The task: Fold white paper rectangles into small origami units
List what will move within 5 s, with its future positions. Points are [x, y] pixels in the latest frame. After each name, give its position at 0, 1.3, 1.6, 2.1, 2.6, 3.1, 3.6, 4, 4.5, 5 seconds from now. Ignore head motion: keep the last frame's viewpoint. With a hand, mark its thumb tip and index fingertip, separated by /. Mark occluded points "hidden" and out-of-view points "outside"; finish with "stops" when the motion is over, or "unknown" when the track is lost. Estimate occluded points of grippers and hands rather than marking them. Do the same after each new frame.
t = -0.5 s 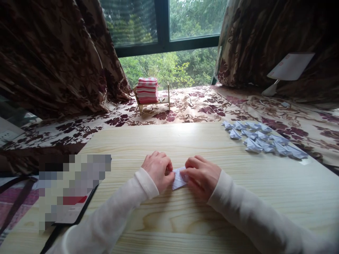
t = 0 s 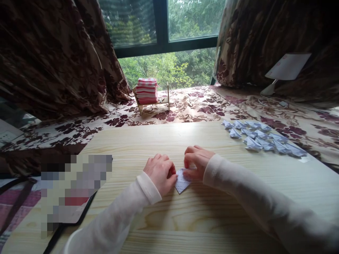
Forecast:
white folded origami paper: [182, 181] [183, 176] [181, 168] [178, 171] [173, 175] [174, 170] [178, 167] [180, 166] [181, 167] [180, 159]
left hand: [175, 175]/[173, 175] [178, 171]/[178, 177] [177, 168]/[176, 173] [176, 164]/[179, 168] [171, 162]/[172, 172] [171, 162]/[176, 166] [173, 166]/[180, 160] [179, 163]/[183, 164] [182, 165]/[187, 171] [177, 160]/[170, 162]
right hand: [186, 174]/[186, 169] [180, 164]/[184, 165] [192, 143]/[193, 151] [181, 162]/[180, 163] [182, 170]/[172, 167] [182, 169]/[173, 164] [186, 160]/[180, 153] [181, 161]/[183, 169] [182, 159]/[184, 167] [186, 153]/[184, 158]

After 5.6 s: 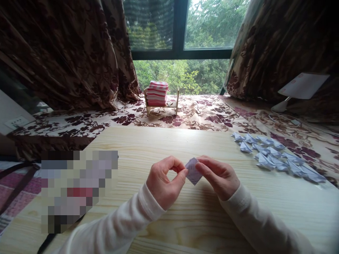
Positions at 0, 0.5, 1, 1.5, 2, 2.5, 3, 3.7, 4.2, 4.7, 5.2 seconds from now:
white folded origami paper: [193, 171] [196, 177] [196, 182] [198, 183] [190, 178] [186, 180] [191, 171] [195, 173] [195, 177] [194, 180] [196, 183]
left hand: [187, 170]/[186, 174] [189, 173]/[186, 174] [191, 173]/[192, 186] [196, 178]/[192, 192] [192, 166]/[193, 171] [187, 160]/[185, 174] [189, 168]/[186, 179] [190, 168]/[189, 179] [193, 171]/[187, 184] [193, 171]/[190, 183] [193, 174]/[189, 186]
right hand: [196, 165]/[192, 165] [196, 166]/[192, 170] [194, 168]/[193, 176] [196, 165]/[196, 179] [193, 169]/[193, 178] [192, 171]/[192, 181] [199, 164]/[199, 178] [198, 165]/[195, 173] [195, 165]/[199, 178] [193, 169]/[194, 176] [195, 168]/[199, 179]

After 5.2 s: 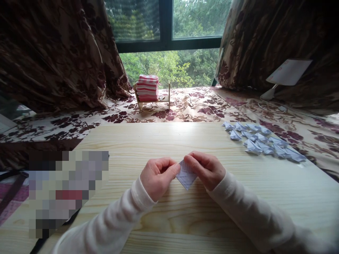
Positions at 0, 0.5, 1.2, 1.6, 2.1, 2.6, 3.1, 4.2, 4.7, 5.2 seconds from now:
white folded origami paper: [186, 174] [190, 177] [184, 175] [184, 173] [175, 156] [176, 157] [178, 160] [179, 163] [177, 164] [172, 158]
left hand: [183, 166]/[179, 178] [184, 169]/[182, 181] [181, 164]/[180, 175] [183, 163]/[183, 171] [172, 151]/[172, 154] [175, 154]/[175, 154] [178, 157]/[179, 159] [178, 163]/[178, 163] [174, 162]/[174, 162] [170, 153]/[168, 152]
right hand: [184, 160]/[189, 171] [187, 152]/[197, 170] [185, 160]/[188, 165] [184, 159]/[186, 166] [183, 165]/[180, 161] [182, 162]/[182, 173] [184, 164]/[186, 173] [186, 158]/[186, 144] [190, 159]/[186, 146] [189, 163]/[185, 161]

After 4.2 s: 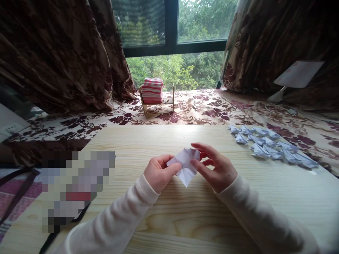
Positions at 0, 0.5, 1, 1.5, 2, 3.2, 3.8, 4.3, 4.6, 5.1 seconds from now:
white folded origami paper: [185, 165] [182, 167] [178, 160] [174, 169] [176, 178] [183, 183] stops
left hand: [184, 166]/[183, 165] [180, 164]/[180, 164] [176, 155]/[174, 155] [175, 156]/[174, 159] [177, 159]/[177, 162] [187, 207]/[187, 189] [191, 216]/[188, 188] [190, 216]/[188, 188] [190, 214]/[188, 186] [186, 208]/[187, 181]
right hand: [191, 161]/[191, 146] [196, 161]/[191, 148] [194, 165]/[190, 164] [186, 180]/[175, 171] [192, 185]/[186, 190] [194, 173]/[193, 174] [190, 180]/[189, 180] [191, 184]/[184, 182] [197, 183]/[184, 182] [202, 185]/[185, 183]

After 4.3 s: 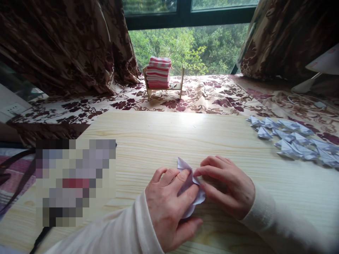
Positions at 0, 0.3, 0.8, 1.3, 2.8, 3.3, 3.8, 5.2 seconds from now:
white folded origami paper: [192, 185] [193, 185] [193, 184] [193, 185] [196, 202] [194, 200] [194, 202] [192, 201]
left hand: [203, 221]/[201, 188] [203, 219]/[200, 185] [198, 211]/[200, 180] [199, 211]/[201, 185] [191, 194]/[188, 191] [188, 197]/[189, 191] [187, 197]/[191, 191] [175, 197]/[184, 193]
right hand: [203, 183]/[195, 179] [210, 182]/[194, 179] [216, 184]/[196, 181] [211, 183]/[197, 181] [206, 190]/[200, 187] [212, 192]/[197, 183] [213, 195]/[201, 190] [222, 184]/[206, 186]

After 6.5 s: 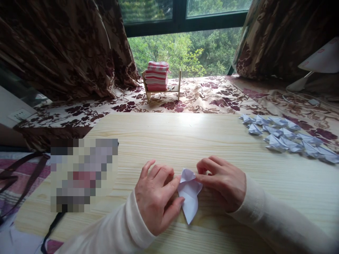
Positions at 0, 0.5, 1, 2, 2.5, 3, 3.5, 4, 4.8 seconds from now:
white folded origami paper: [190, 193] [190, 192] [190, 192] [193, 187] [191, 187] [193, 189] [194, 191] [195, 174] [187, 170]
left hand: [182, 197]/[184, 181] [187, 198]/[186, 176] [190, 203]/[188, 180] [207, 213]/[197, 182] [205, 212]/[195, 181] [206, 211]/[195, 183] [210, 213]/[195, 180] [193, 209]/[193, 185] [212, 216]/[201, 180]
right hand: [204, 185]/[195, 183] [204, 186]/[196, 186] [205, 188]/[195, 184] [191, 171]/[187, 163] [200, 177]/[184, 173] [200, 184]/[186, 180] [209, 184]/[196, 166] [202, 166]/[192, 154] [197, 169]/[197, 172]

